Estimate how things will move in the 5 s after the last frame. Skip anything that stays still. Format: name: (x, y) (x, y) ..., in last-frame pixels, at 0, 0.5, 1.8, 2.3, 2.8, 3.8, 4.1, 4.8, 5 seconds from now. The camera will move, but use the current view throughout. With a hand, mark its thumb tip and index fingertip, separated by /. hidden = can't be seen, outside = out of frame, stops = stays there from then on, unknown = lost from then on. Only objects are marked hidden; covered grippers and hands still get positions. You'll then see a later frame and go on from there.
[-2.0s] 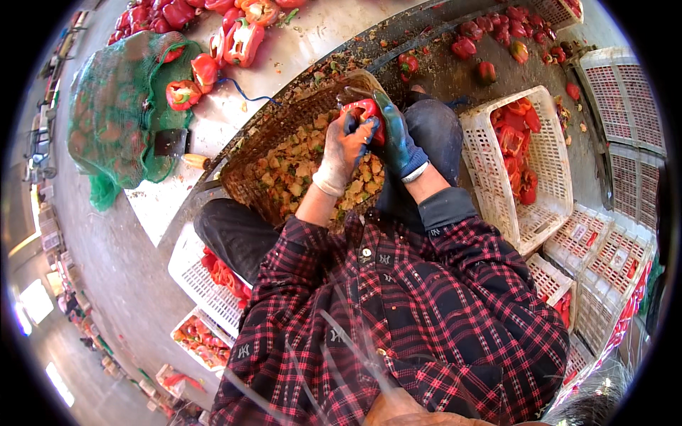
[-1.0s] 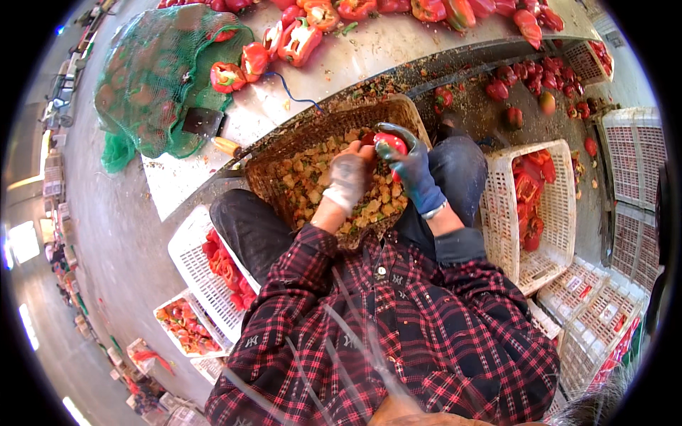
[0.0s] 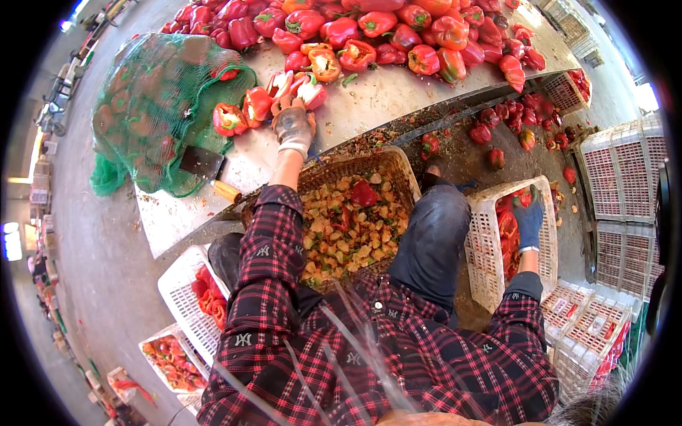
long cut red bell pepper: (281, 86) (354, 141) (366, 157) (373, 169) (378, 173) (368, 188) (368, 194) (366, 207) (362, 203)
blocky red bell pepper half: (309, 93) (307, 115) stops
left hand: (308, 117)/(297, 104) (344, 163)/(339, 144) (364, 151)/(362, 153) (374, 196)/(379, 175) (377, 187)/(375, 170) (372, 213)/(367, 202) (356, 198)/(355, 190) (355, 189)/(350, 185) (312, 200)/(303, 185)
right hand: (514, 191)/(528, 178) (357, 140)/(352, 127) (364, 164)/(371, 141) (384, 160)/(366, 161) (389, 168)/(380, 166) (373, 179)/(364, 170) (377, 180)/(365, 177) (372, 186)/(360, 187) (371, 182)/(357, 184)

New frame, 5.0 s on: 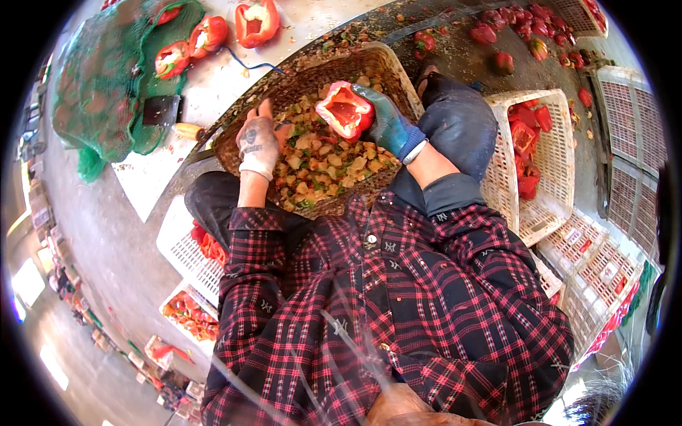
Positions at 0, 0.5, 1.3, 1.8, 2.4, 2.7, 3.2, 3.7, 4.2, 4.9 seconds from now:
long cut red bell pepper: (345, 111) (346, 124) (339, 93) (330, 108) (324, 126) (321, 128) (329, 121) (342, 118) (528, 101) hidden
blocky red bell pepper half: (257, 21) (257, 21) (257, 21) (257, 21) (257, 21) (257, 21) (257, 21) (257, 21) (257, 21) (358, 119)
left hand: (288, 116)/(276, 100) (339, 108)/(325, 101) (322, 104)/(299, 77) (315, 104)/(308, 98) (350, 139)/(335, 130) (348, 157)/(336, 144) (337, 151)/(332, 137) (341, 149)/(337, 135) (342, 112)/(335, 96) (341, 114)/(344, 86)
right hand: (355, 85)/(339, 89) (346, 107)/(336, 102) (377, 99)/(353, 72) (371, 97)/(341, 95) (352, 127)/(338, 110) (346, 129)/(337, 114) (351, 121)/(343, 99) (358, 114)/(354, 94) (541, 122)/(541, 106) (375, 90)/(341, 92)

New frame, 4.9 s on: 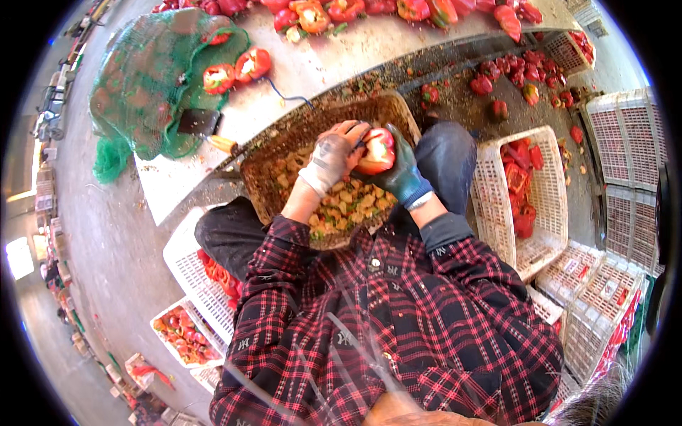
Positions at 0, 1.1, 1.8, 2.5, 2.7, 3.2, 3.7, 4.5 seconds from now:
blocky red bell pepper half: (374, 151) (374, 160) (419, 148) hidden hidden hidden hidden hidden
orange-red bell pepper half: (253, 65) (253, 65) (253, 65) (264, 73) (283, 93) (355, 157) (376, 167) (374, 160)
red pepper half with green stem: (220, 79) (220, 79) (220, 79) (228, 89) (250, 105) (259, 114) stops
blue string: (283, 98) (283, 98) (283, 98) (283, 98) (283, 98) (283, 98) (307, 95) hidden
left hand: (360, 147)/(364, 123) (349, 164)/(336, 153) (313, 186)/(310, 168) (271, 90)/(260, 76) (294, 103)/(287, 95) (359, 164)/(358, 155) (314, 131)/(313, 123) (370, 161)/(370, 150)
right hand: (389, 128)/(361, 128) (391, 138)/(371, 139) (448, 133)/(422, 123) (464, 112)/(450, 95) (373, 107)/(361, 102) (362, 141)/(352, 135) (387, 146)/(374, 142) (386, 140)/(369, 139)

